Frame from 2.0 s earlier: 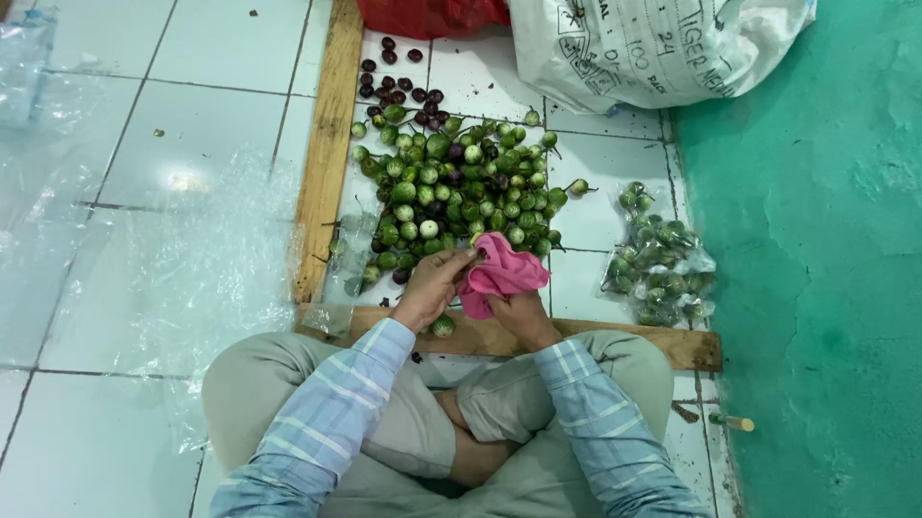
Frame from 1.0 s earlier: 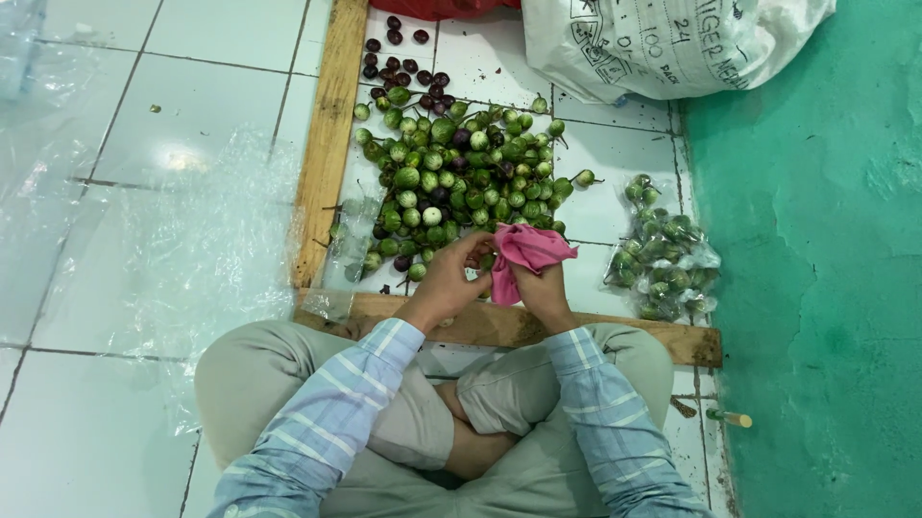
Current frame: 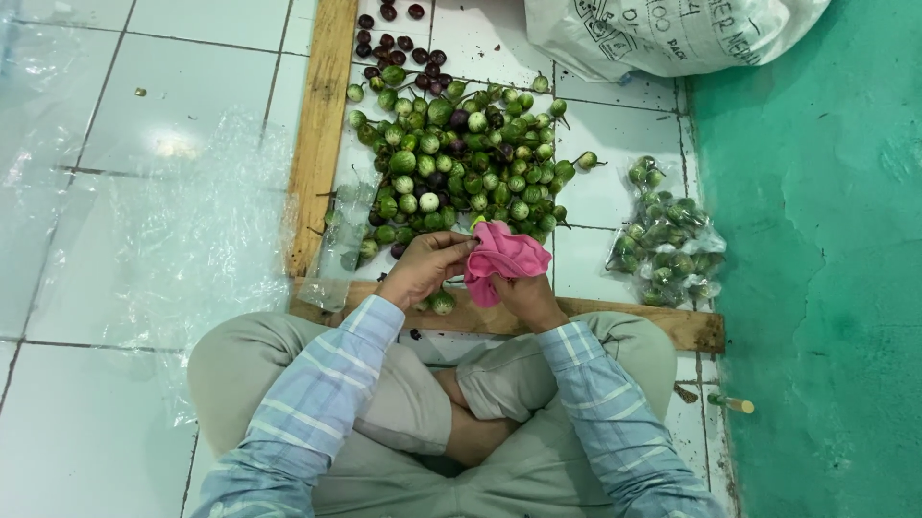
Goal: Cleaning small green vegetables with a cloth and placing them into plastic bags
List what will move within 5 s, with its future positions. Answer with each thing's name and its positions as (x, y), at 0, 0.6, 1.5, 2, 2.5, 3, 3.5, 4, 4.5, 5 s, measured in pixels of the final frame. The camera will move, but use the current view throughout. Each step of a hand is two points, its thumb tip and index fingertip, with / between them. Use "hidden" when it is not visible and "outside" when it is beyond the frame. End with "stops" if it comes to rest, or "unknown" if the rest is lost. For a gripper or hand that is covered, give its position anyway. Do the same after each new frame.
pink cloth: (504, 259) (542, 240) (518, 239) (511, 240) (523, 239) stops
small clear plastic bag: (343, 242) (343, 242) (343, 242) (340, 246) (428, 215) (459, 238) (461, 233) (463, 223) (477, 237) (479, 236)
small round green eggplant: hidden (482, 283) (472, 299) (467, 307) stops
left hand: (480, 243)/(479, 242) (484, 304)/(478, 280) (478, 315)/(467, 299) (404, 232)/(394, 227) (452, 249)/(446, 219) (492, 263)/(467, 258) (466, 250)/(476, 220) (455, 234)/(463, 239) (468, 257)/(457, 239) (472, 241)/(466, 241)
right hand: (485, 267)/(492, 252) (520, 235)/(532, 215) (505, 258)/(528, 233) (513, 251)/(533, 232) (509, 227)/(497, 238) (490, 249)/(489, 239) (508, 234)/(500, 226) (495, 249)/(489, 240) (483, 269)/(492, 227) (497, 247)/(510, 220)

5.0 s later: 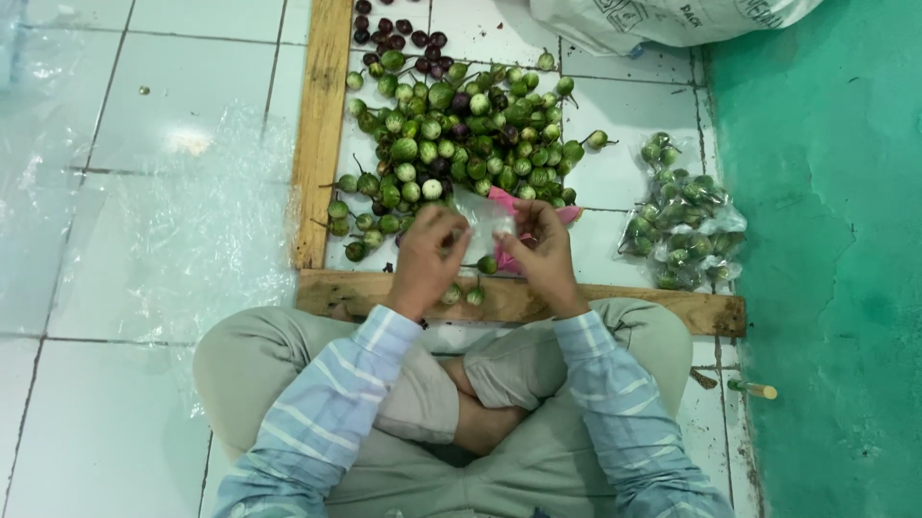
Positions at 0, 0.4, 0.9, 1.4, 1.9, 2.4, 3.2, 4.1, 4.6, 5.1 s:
small clear plastic bag: (480, 223) (450, 210) (456, 214) (479, 234) (488, 245) (475, 240) (455, 227) (479, 241) (476, 243) (455, 237)
small round green eggplant: (474, 296) (474, 296) (475, 296) (502, 248) (491, 245) hidden hidden hidden hidden hidden
small round green eggplant: (451, 295) (451, 295) (451, 295) (451, 295) (451, 295) (451, 295) (446, 299) (486, 249) (480, 244) hidden
left hand: (473, 228)/(466, 229) (429, 205)/(432, 201) (430, 212)/(432, 206) (462, 230)/(464, 222) (480, 241)/(482, 240) (454, 225)/(455, 225) (429, 212)/(435, 209) (470, 240)/(473, 233) (468, 246)/(473, 234) (433, 212)/(439, 205)
right hand: (500, 234)/(513, 205) (467, 303)/(466, 278) (466, 312)/(468, 294) (510, 254)/(496, 238) (500, 239)/(499, 239) (506, 232)/(495, 241) (440, 319)/(439, 286) (472, 257)/(491, 241) (476, 252)/(490, 244) (445, 294)/(451, 297)

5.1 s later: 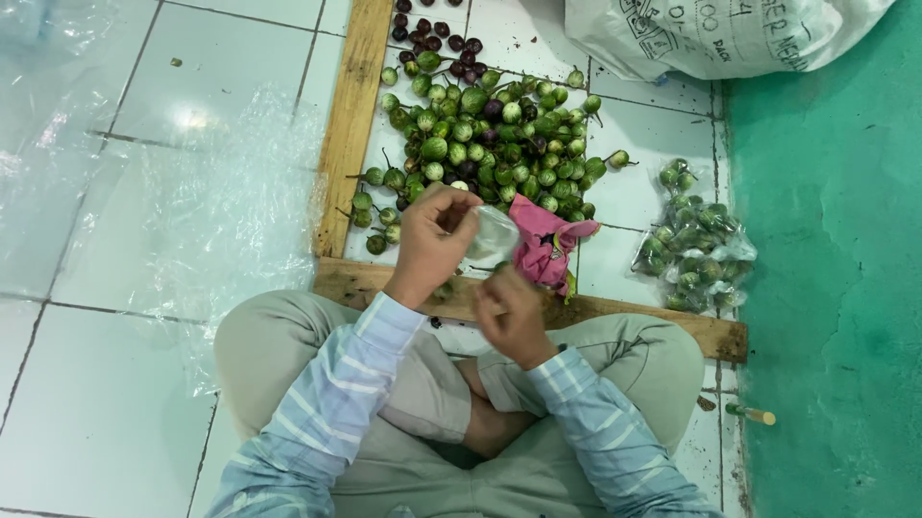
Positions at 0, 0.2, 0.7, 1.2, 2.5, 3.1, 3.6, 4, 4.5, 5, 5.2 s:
small clear plastic bag: (488, 237) (476, 239) (463, 240) (480, 241) (502, 258) (535, 257) (528, 249) (532, 251) (507, 271) (573, 260) (498, 330)
small round green eggplant: (442, 291) (441, 292) (438, 311) (484, 253) hidden hidden hidden hidden hidden hidden hidden
left hand: (473, 210)/(480, 204) (461, 211)/(464, 207) (454, 215)/(459, 210) (478, 230)/(482, 226) (495, 244)/(487, 248) (519, 278)/(531, 279) (512, 272)/(517, 282) (506, 274)/(507, 285) (496, 277)/(489, 287) (535, 276)/(548, 263) (522, 294)/(532, 299)
right hand: (473, 292)/(478, 295) (442, 313)/(437, 284) (440, 317)/(429, 296) (483, 263)/(478, 239) (493, 273)/(502, 236) (562, 226)/(558, 220) (534, 245)/(534, 245) (520, 261)/(546, 227) (511, 279)/(508, 230) (520, 298)/(526, 316) (513, 301)/(511, 308)

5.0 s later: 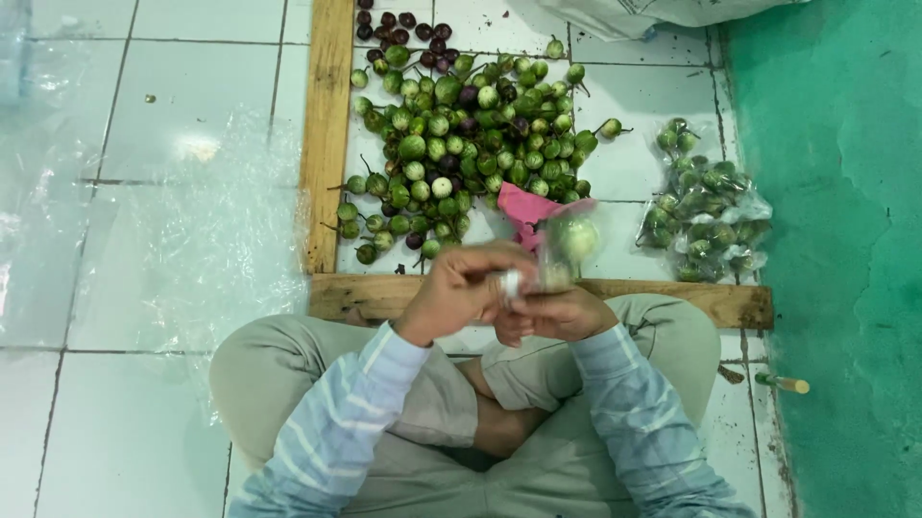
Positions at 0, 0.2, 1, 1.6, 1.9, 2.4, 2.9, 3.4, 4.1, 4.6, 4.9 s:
pink cloth: (533, 214) (533, 214) (533, 214) (533, 214) (533, 214) (533, 214) (533, 214) (533, 214) (515, 229) (513, 221) (508, 232)
small clear plastic bag: (559, 252) (490, 334) (485, 260) (484, 258) (485, 267) (570, 217) (728, 166) (735, 161) (719, 133) stops
left hand: (520, 274)/(533, 258) (509, 295)/(520, 299) (489, 249)/(493, 243) (492, 234)/(493, 235) (496, 240)/(496, 243) (580, 219)/(562, 204) (734, 159)/(714, 145) (747, 185)/(731, 183) (490, 237)/(493, 223) (486, 250)/(474, 240) (490, 224)/(488, 211)
right hand: (509, 297)/(518, 316) (506, 300)/(504, 307) (496, 258)/(491, 244) (502, 242)/(503, 227) (495, 257)/(493, 237) (628, 205)/(629, 209) (769, 186)/(754, 193) (740, 199)/(751, 198) (512, 209)/(534, 187) (532, 196)/(529, 198) (516, 210)/(517, 193)

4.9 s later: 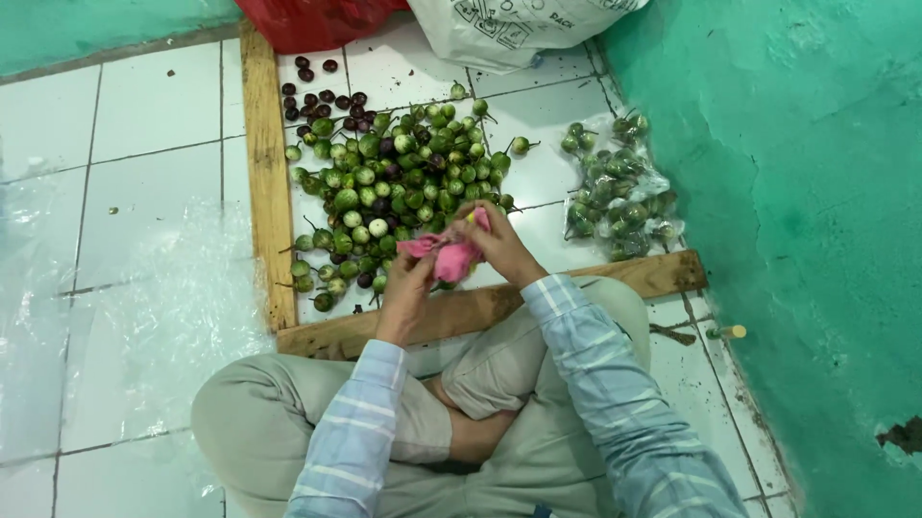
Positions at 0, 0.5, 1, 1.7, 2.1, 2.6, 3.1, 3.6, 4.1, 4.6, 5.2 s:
pink cloth: (449, 252) (478, 221) (490, 235) (456, 287) (488, 272) (430, 200) (445, 166) (434, 174) (438, 170) (430, 107) (438, 175)
small round green eggplant: hidden hidden (453, 263) (431, 263) (413, 263) (419, 219) (425, 184) stops
left hand: (439, 249)/(436, 240) (454, 273)/(445, 263) (461, 267)/(449, 259) (465, 301)/(438, 248) (417, 272)/(411, 236) (422, 202)/(413, 180) (427, 193)/(429, 176) (422, 198)/(422, 186) (432, 202)/(439, 200) (415, 196)/(417, 174) (424, 199)/(419, 182)
right hand: (450, 231)/(451, 217) (483, 202)/(485, 202) (503, 212)/(504, 216) (443, 277)/(462, 279) (494, 220)/(493, 240) (401, 195)/(413, 198) (431, 165)/(439, 182) (426, 199)/(428, 185) (434, 179)/(435, 178) (445, 81)/(434, 116) (432, 186)/(430, 185)

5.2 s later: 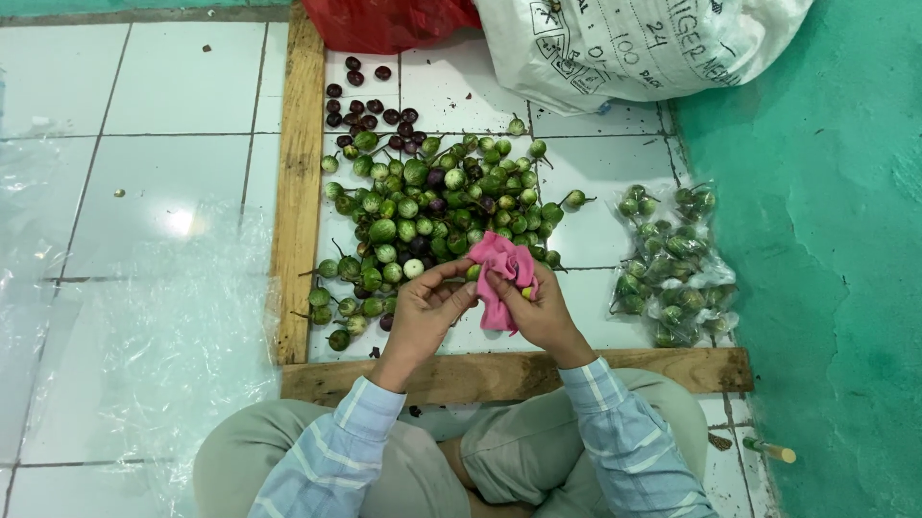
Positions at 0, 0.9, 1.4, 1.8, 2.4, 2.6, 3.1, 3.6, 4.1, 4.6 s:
pink cloth: (501, 278) (501, 280) (497, 279) (497, 275) (507, 280) (507, 283) (479, 296) (477, 278) (513, 269) (480, 273)
small round green eggplant: (474, 272) hidden hidden hidden hidden hidden hidden hidden (503, 313) hidden
small round green eggplant: hidden hidden (472, 290) (472, 272) (469, 285) (456, 289) (458, 291) (455, 286) (452, 282) hidden
left hand: (474, 289)/(469, 265) (470, 292)/(428, 239) (464, 283)/(475, 284) (464, 285)/(461, 265) (450, 281)/(461, 269) (440, 274)/(452, 269) (456, 281)/(463, 278) (479, 287)/(471, 286) (438, 270)/(455, 263) (454, 275)/(461, 277)
right hand: (487, 278)/(484, 276) (489, 277)/(488, 281) (495, 277)/(493, 290) (490, 268)/(486, 276) (508, 260)/(495, 280) (519, 266)/(510, 247) (480, 300)/(470, 280) (496, 289)/(493, 243) (509, 254)/(525, 269) (457, 293)/(478, 253)

